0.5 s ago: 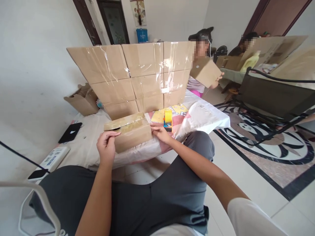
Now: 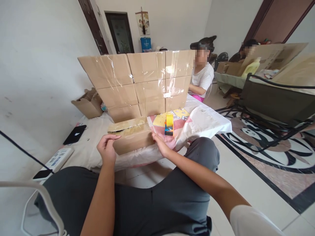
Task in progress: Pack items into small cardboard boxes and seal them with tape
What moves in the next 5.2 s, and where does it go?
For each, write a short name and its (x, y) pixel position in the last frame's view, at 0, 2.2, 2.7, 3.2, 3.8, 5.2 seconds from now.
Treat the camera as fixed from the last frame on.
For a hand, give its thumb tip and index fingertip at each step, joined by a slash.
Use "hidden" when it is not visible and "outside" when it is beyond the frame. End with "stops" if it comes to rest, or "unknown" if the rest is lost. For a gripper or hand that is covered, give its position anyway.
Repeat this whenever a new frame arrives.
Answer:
taped small cardboard box with white label: (130, 135) (214, 106) (195, 95) stops
small cardboard box with notched flaps: (89, 105) (89, 105) (89, 105) (89, 105) (85, 103) (51, 104)
right hand: (152, 133)/(149, 128) (221, 107)/(233, 103) (188, 99)/(203, 95) (169, 106)/(176, 107) (120, 142)/(124, 143) (144, 146)/(142, 140)

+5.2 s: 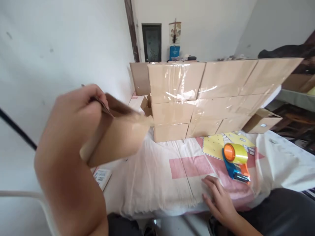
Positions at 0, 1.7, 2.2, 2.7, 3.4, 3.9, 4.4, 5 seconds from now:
small cardboard box with notched flaps: (118, 134) (190, 148) (190, 148) (190, 148) (190, 148) (190, 148) (197, 155) (210, 175)
pink and white wet wipes pack: (141, 115) (141, 115) (141, 115) (125, 114) (202, 132) (201, 133) (217, 125) (229, 134)
left hand: (95, 113)/(108, 110) (148, 127)/(150, 129) (138, 117)/(138, 120) (112, 113)/(114, 111) (168, 99)/(164, 112) (179, 123)/(179, 124) (198, 160)/(199, 156) (212, 168)/(208, 158)
right hand: (204, 193)/(200, 182) (210, 162)/(205, 159) unknown

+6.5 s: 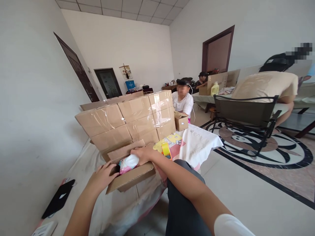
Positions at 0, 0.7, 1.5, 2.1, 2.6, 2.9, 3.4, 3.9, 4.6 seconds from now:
small cardboard box with notched flaps: (130, 172) (133, 171) (132, 168) (132, 169) (132, 167) (132, 167) (132, 169) (133, 168) (134, 166)
left hand: (117, 171)/(117, 168) (115, 172)/(116, 167) (111, 170)/(95, 162) (113, 168)/(119, 163) (115, 169)/(119, 161) (114, 168)/(116, 161) (117, 177)/(115, 161) (114, 167)/(105, 159) (130, 171)/(131, 159)
right hand: (137, 167)/(132, 157) (136, 169)/(132, 162) (133, 154)/(131, 150) (144, 142)/(144, 140) (144, 140)/(142, 141) (139, 154)/(142, 145) (139, 151)/(141, 143) (141, 144)/(142, 144) (146, 144)/(146, 141)

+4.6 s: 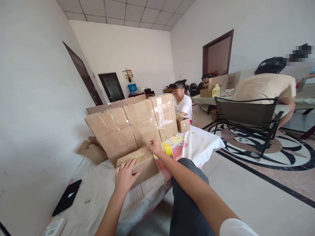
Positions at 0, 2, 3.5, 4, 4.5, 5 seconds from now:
orange and blue tape dispenser with yellow tape: (168, 151) (178, 155) hidden hidden (175, 159) (178, 158)
left hand: (135, 171)/(135, 160) (137, 171)/(134, 160) (138, 162)/(136, 159) (140, 160)/(139, 157) (143, 161)/(139, 152) (142, 159)/(139, 156)
right hand: (149, 146)/(149, 142) (168, 149)/(173, 147) unknown

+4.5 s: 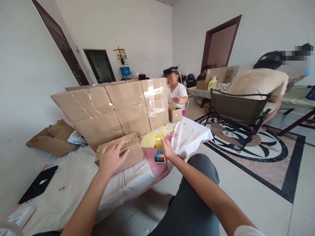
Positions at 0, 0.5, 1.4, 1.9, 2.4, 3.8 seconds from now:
orange and blue tape dispenser with yellow tape: (160, 149) (162, 149) (163, 147) (162, 147) hidden (172, 144)
left hand: (127, 149)/(123, 140) (124, 147)/(122, 144) (123, 149)/(123, 146) (155, 150)/(155, 150) (170, 150)/(167, 152) (170, 158)/(162, 169)

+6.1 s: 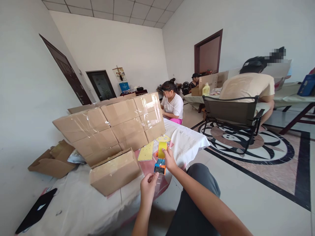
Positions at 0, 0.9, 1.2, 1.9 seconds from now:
left hand: (159, 172)/(157, 176) (157, 174)/(153, 181) (160, 178)/(157, 184) (160, 178)/(157, 184)

